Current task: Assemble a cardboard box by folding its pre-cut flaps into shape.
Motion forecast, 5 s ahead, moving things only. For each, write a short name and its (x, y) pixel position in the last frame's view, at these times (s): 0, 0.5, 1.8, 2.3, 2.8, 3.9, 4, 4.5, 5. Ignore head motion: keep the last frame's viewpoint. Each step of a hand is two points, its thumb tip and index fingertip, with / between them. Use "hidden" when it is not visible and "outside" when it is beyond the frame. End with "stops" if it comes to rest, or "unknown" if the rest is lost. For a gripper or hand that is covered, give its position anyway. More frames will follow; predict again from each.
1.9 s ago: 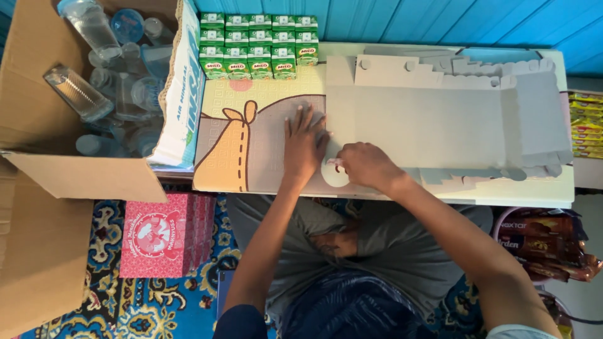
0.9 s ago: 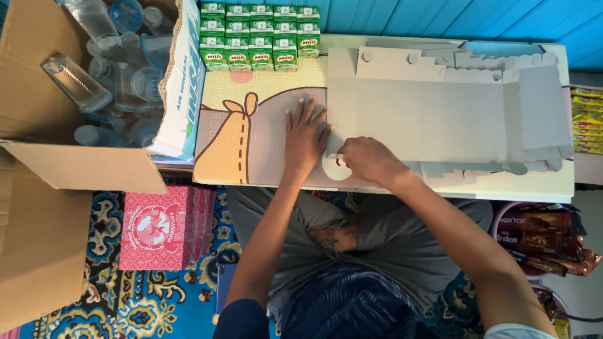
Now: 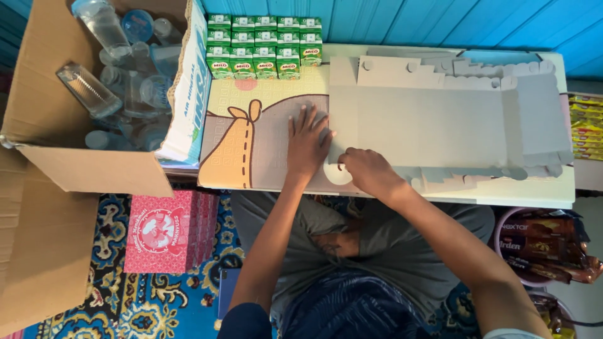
left hand: (335, 134)/(329, 118) (334, 134)/(329, 118) (334, 136)/(329, 120) (320, 138)/(333, 123) (333, 163)/(323, 162) (327, 175)/(329, 161) (331, 178)/(337, 163) (333, 167)/(344, 154) (344, 152)/(345, 142)
right hand: (350, 171)/(344, 164) (347, 170)/(346, 164) (353, 175)/(348, 168) (359, 166)/(355, 160) (354, 167)/(361, 163) (362, 161)/(359, 154) (364, 139)/(363, 134) (333, 127)/(338, 100) (338, 127)/(339, 97)

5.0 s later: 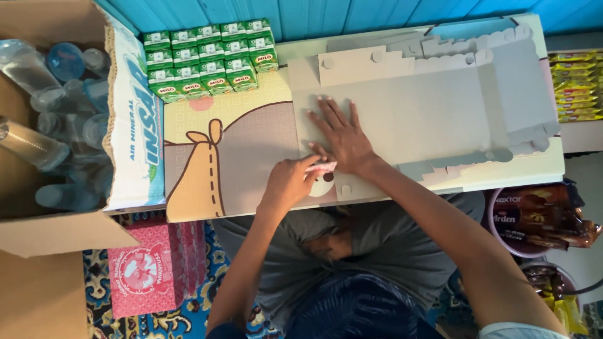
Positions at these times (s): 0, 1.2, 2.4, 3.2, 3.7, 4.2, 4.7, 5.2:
left hand: (320, 174)/(320, 161) (319, 180)/(314, 173) (299, 175)/(290, 160) (302, 110)/(281, 109) (302, 105)/(279, 107) (305, 103)/(277, 101) (311, 98)/(299, 93) (316, 95)/(305, 94)
right hand: (310, 146)/(307, 113) (304, 147)/(304, 116) (320, 101)/(325, 73) (324, 116)/(322, 83) (324, 116)/(323, 79) (322, 116)/(320, 80) (320, 112)/(319, 81) (314, 116)/(315, 81)

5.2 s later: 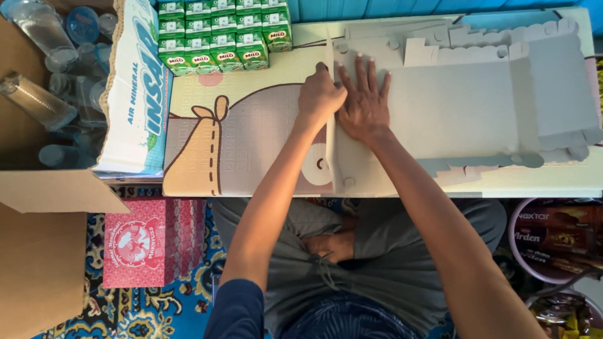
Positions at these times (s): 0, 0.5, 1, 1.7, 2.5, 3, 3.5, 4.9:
left hand: (339, 78)/(328, 78) (336, 97)/(335, 68) (347, 143)/(336, 105) (322, 135)/(314, 111) (347, 138)/(332, 110) (329, 172)/(303, 134) (335, 177)/(323, 125) (340, 144)/(320, 113)
right hand: (335, 99)/(339, 64) (332, 100)/(339, 64) (331, 102)/(339, 67) (339, 109)/(341, 83) (331, 119)/(334, 91) (340, 114)/(344, 88) (334, 126)/(339, 100) (340, 114)/(340, 84)

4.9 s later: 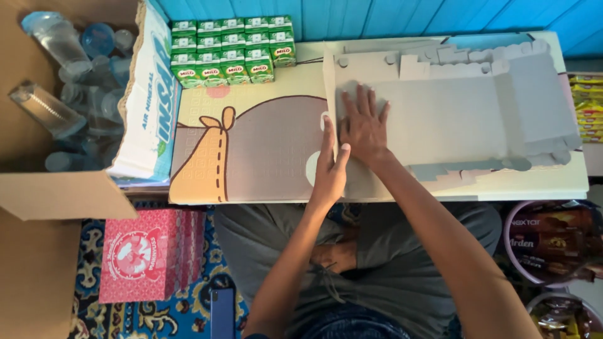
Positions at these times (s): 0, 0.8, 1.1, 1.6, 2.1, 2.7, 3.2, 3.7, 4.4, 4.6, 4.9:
left hand: (348, 144)/(328, 117) (368, 138)/(346, 105) (345, 131)/(321, 107) (343, 118)/(319, 89) (362, 121)/(341, 84) (367, 124)/(351, 85) (362, 113)/(340, 76) (341, 159)/(323, 116) (338, 170)/(329, 128) (338, 169)/(332, 127) (339, 163)/(332, 122)
right hand: (344, 121)/(343, 94) (340, 115)/(342, 90) (342, 113)/(344, 90) (340, 105)/(339, 72) (337, 105)/(339, 74) (343, 107)/(339, 79) (346, 105)/(343, 80) (339, 105)/(338, 78) (345, 106)/(340, 85) (343, 110)/(342, 87) (339, 127)/(340, 104)

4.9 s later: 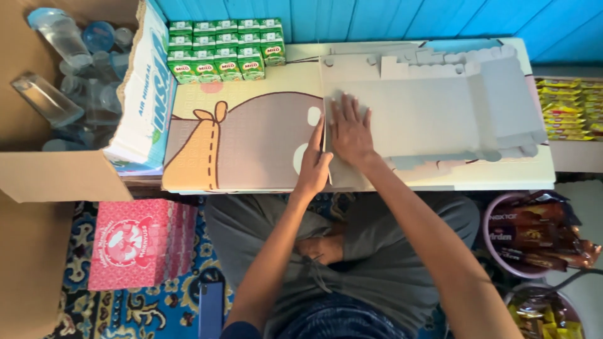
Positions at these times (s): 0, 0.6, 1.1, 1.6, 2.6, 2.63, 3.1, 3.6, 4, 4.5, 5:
grey die-cut cardboard box blank with pink patterned back: (424, 116) (420, 113) (421, 111) (418, 108) (421, 108) (421, 108) (420, 110) (420, 106) stops
left hand: (331, 154)/(324, 115) (350, 151)/(339, 113) (327, 176)/(318, 129) (355, 175)/(339, 133) (358, 147)/(339, 119) (356, 143)/(336, 115) (316, 87)/(306, 64) (310, 88)/(305, 69) (314, 87)/(307, 67) (343, 92)/(330, 71) (328, 106)/(316, 83)
right hand: (331, 123)/(333, 102) (329, 129)/(329, 105) (330, 122)/(332, 100) (331, 131)/(328, 98) (330, 126)/(331, 99) (330, 127)/(332, 99) (330, 123)/(331, 100) (330, 89)/(331, 62) (324, 85)/(321, 61) (323, 93)/(320, 69) (320, 82)/(320, 62)

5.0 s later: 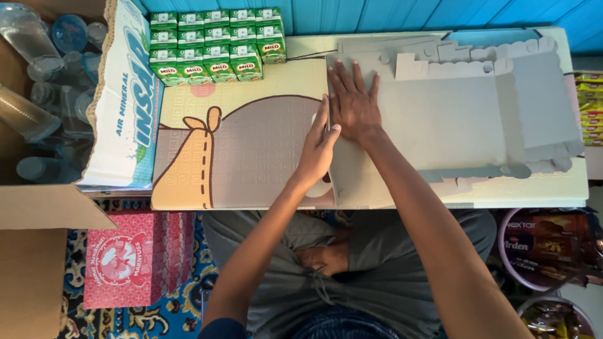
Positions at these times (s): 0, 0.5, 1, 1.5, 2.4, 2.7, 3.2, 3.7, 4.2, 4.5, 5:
grey die-cut cardboard box blank with pink patterned back: (444, 123) (442, 126) (441, 124) (445, 124) (448, 125) (446, 119) (445, 114) (446, 114) (445, 116) (443, 114) (463, 120)
left hand: (339, 124)/(325, 96) (350, 129)/(334, 97) (347, 160)/(335, 125) (335, 170)/(323, 137) (337, 173)/(331, 147) (348, 169)/(339, 142) (356, 162)/(348, 136) (334, 163)/(328, 137) (343, 157)/(337, 132) (355, 191)/(352, 151) (392, 220)/(418, 207)
right hand: (330, 93)/(330, 67) (328, 103)/(331, 68) (331, 98)/(333, 68) (335, 96)/(333, 69) (337, 96)/(334, 75) (339, 102)/(340, 79) (341, 133)/(343, 100) (339, 130)/(342, 100) (344, 119)/(341, 104) (334, 167)/(347, 139) (414, 201)/(411, 192)

